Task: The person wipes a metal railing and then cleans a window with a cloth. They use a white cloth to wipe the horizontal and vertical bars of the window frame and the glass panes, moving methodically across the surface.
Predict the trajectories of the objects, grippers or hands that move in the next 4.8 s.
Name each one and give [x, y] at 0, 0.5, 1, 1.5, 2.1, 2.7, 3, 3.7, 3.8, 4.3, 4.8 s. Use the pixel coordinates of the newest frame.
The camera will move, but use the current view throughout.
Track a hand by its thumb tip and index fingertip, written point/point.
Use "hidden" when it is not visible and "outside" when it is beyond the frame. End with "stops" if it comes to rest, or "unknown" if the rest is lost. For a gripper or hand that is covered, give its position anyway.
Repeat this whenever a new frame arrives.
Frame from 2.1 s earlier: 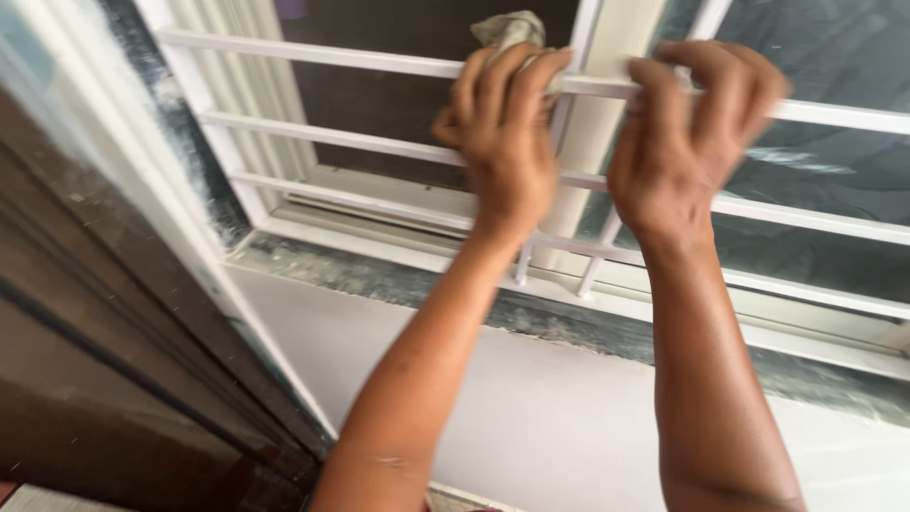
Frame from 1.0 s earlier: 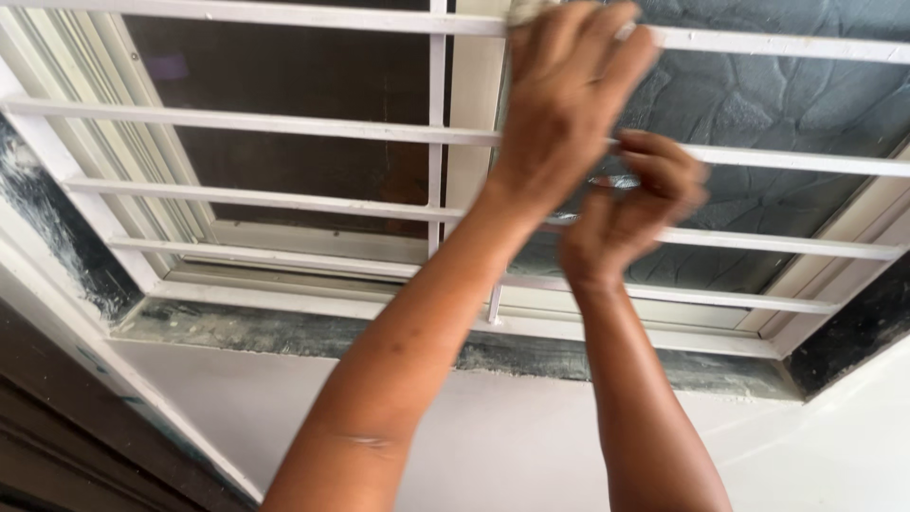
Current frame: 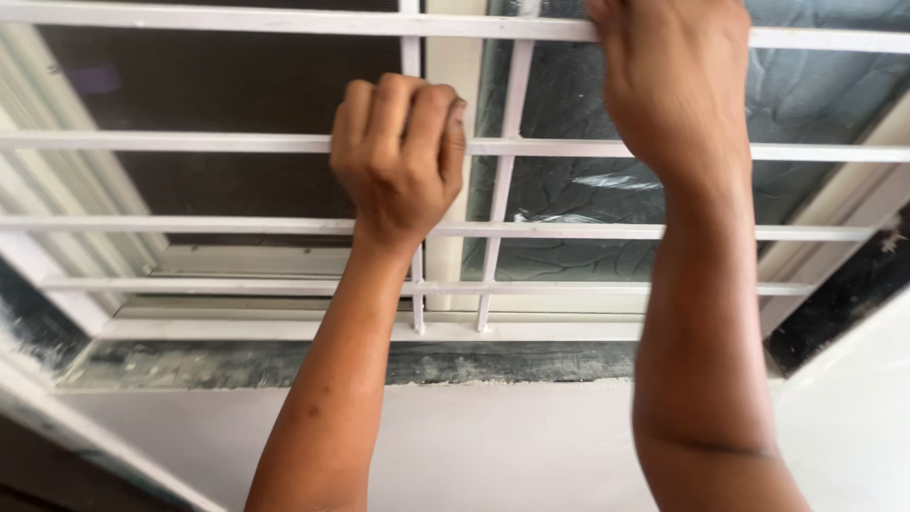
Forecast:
small off-white cloth: hidden hidden hidden [577, 49] [598, 194] [581, 152] [572, 129] [726, 181] [713, 188] [514, 215] [503, 281]
left hand: [462, 92]/[452, 101] [414, 104]/[406, 62] [417, 98]/[405, 59] [416, 95]/[411, 57] [521, 102]/[527, 49] [523, 112]/[517, 84] [520, 93]/[513, 95] [512, 83]/[485, 77] [503, 82]/[489, 68] [532, 109]/[534, 59] [365, 263]/[390, 232]

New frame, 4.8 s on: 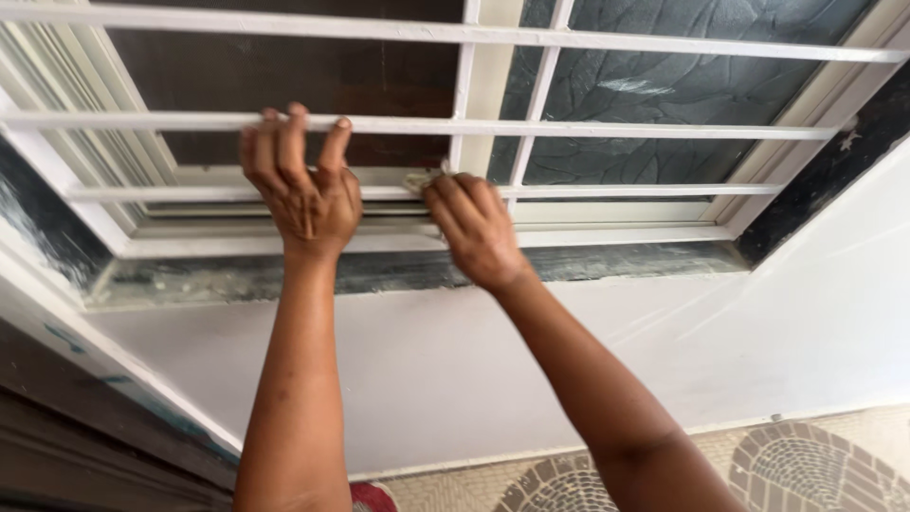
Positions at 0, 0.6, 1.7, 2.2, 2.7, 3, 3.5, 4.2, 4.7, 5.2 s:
small off-white cloth: [427, 182] [503, 201] [643, 217] [529, 225] [434, 231] [465, 202] [464, 242] [415, 237] [378, 233] [434, 238]
left hand: [323, 153]/[340, 123] [324, 163]/[326, 166] [245, 152]/[257, 163] [255, 155]/[269, 160] [250, 152]/[263, 160] [253, 142]/[268, 149] [259, 150]/[275, 159] [290, 147]/[293, 170] [303, 169]/[292, 187] [317, 174]/[301, 185]
right hand: [452, 210]/[431, 185] [483, 216]/[476, 207] [655, 245]/[642, 235] [409, 260]/[402, 241] [454, 238]/[436, 231] [476, 209]/[469, 198] [481, 252]/[471, 236] [319, 244]/[302, 216] [390, 266]/[388, 248] [444, 274]/[435, 240]

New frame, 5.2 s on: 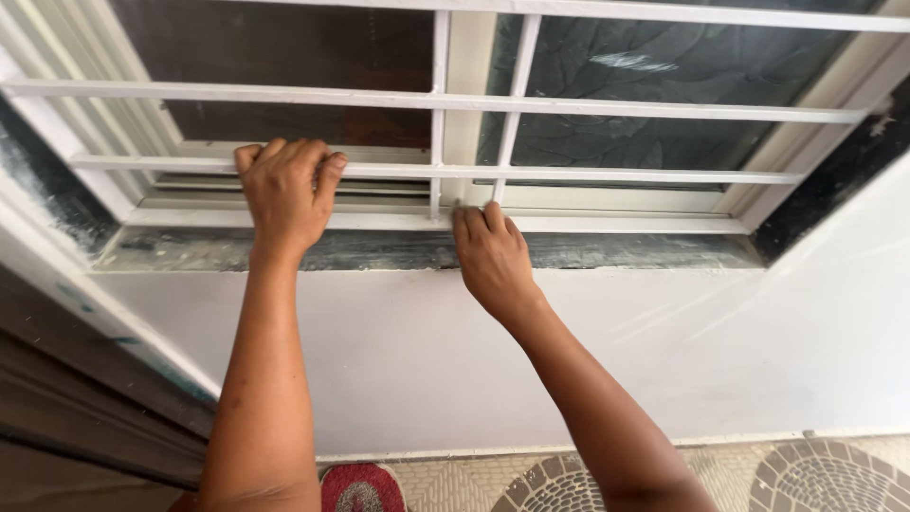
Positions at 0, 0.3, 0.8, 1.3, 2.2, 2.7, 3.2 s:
small off-white cloth: [462, 208] [533, 207] [644, 206] [495, 226] [510, 213] [691, 206] [509, 225]
left hand: [348, 152]/[329, 165] [341, 144]/[320, 159] [321, 151]/[308, 169] [325, 162]/[313, 173] [324, 176]/[313, 185] [317, 179]/[303, 195] [309, 188]/[294, 202]
right hand: [475, 241]/[464, 209] [470, 230]/[473, 211] [641, 219]/[638, 198] [518, 246]/[507, 227] [512, 218]/[509, 201] [692, 208]/[697, 199] [526, 232]/[523, 225]

